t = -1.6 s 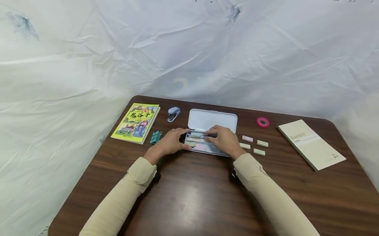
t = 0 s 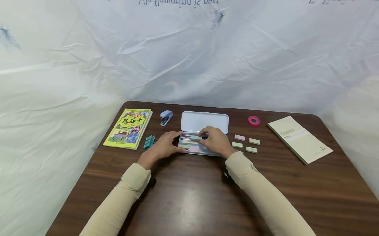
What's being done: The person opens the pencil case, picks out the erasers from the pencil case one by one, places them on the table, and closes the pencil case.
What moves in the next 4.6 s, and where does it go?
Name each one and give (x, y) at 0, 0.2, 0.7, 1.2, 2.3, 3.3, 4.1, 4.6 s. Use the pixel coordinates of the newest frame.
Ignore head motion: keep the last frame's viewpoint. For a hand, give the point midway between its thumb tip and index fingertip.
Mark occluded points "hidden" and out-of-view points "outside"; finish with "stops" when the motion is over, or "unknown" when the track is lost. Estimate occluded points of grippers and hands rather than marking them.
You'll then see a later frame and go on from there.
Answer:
light blue-green eraser: (196, 137) (202, 138) (219, 140) (239, 147) (251, 155) hidden (251, 156) (251, 156)
right hand: (199, 139) (204, 140) (223, 143) (243, 149) (255, 158) (226, 147) (189, 145) (188, 147)

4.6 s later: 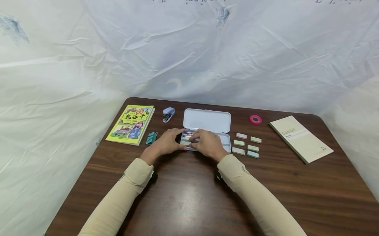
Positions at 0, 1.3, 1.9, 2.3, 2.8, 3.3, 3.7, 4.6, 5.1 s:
pale yellow-green eraser: (186, 143) (220, 143) (237, 152) (238, 157) (238, 157) (238, 158) hidden hidden hidden
right hand: (190, 144) (226, 145) (244, 155) (244, 161) (244, 161) (243, 160) (230, 150) (197, 146) (197, 147)

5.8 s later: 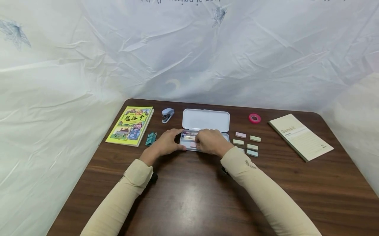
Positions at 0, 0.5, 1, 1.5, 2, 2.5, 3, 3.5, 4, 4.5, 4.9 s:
pink eraser: (194, 145) (203, 141) (229, 146) (249, 157) (252, 162) stops
right hand: (199, 147) (207, 145) (232, 149) (253, 160) (257, 165) (256, 164) (256, 164) (250, 152) (234, 122) (231, 115) (233, 118)

